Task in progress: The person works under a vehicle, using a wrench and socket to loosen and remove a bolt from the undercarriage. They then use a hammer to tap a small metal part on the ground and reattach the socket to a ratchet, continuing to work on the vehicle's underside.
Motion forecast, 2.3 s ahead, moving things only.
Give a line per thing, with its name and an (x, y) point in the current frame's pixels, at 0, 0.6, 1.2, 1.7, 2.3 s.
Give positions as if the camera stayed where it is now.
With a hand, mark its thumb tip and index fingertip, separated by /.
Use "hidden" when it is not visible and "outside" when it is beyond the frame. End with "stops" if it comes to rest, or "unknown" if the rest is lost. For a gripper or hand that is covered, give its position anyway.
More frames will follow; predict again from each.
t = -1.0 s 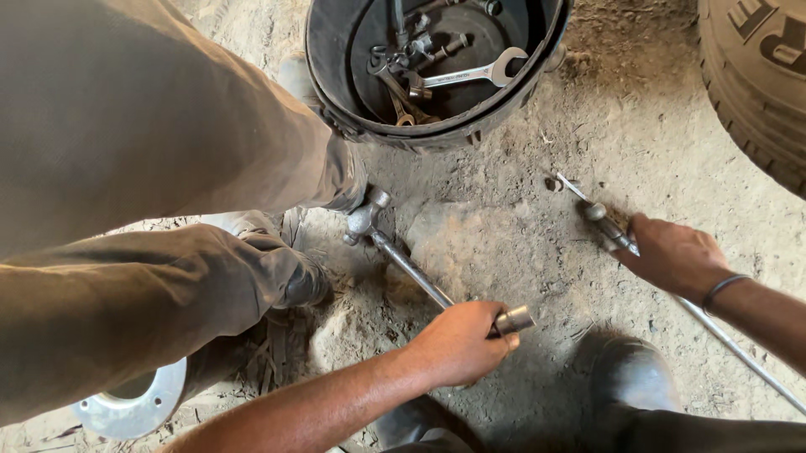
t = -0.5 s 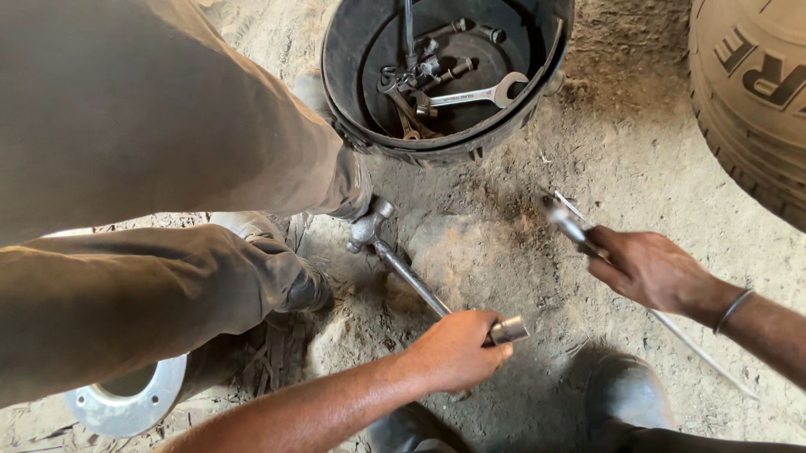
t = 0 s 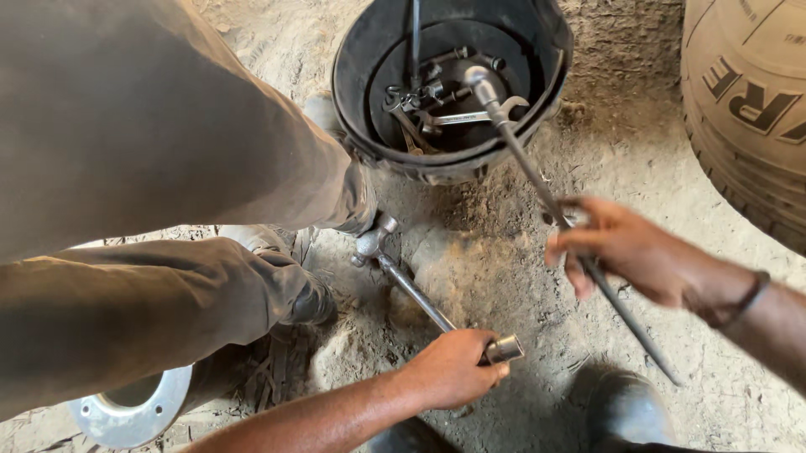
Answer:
short steel socket: (502, 350) (496, 344) (468, 149) outside outside
long thin wrench bar with socket head: (569, 234) (499, 158) stops
chrome socket handle with square end: hidden hidden (501, 243) (713, 239) outside
left hand: (506, 372)/(494, 365) (501, 368)/(490, 360) (490, 178)/(500, 174) outside outside
right hand: (549, 229)/(546, 203) (547, 227)/(523, 257) (536, 230)/(517, 279) (731, 291)/(634, 296) outside

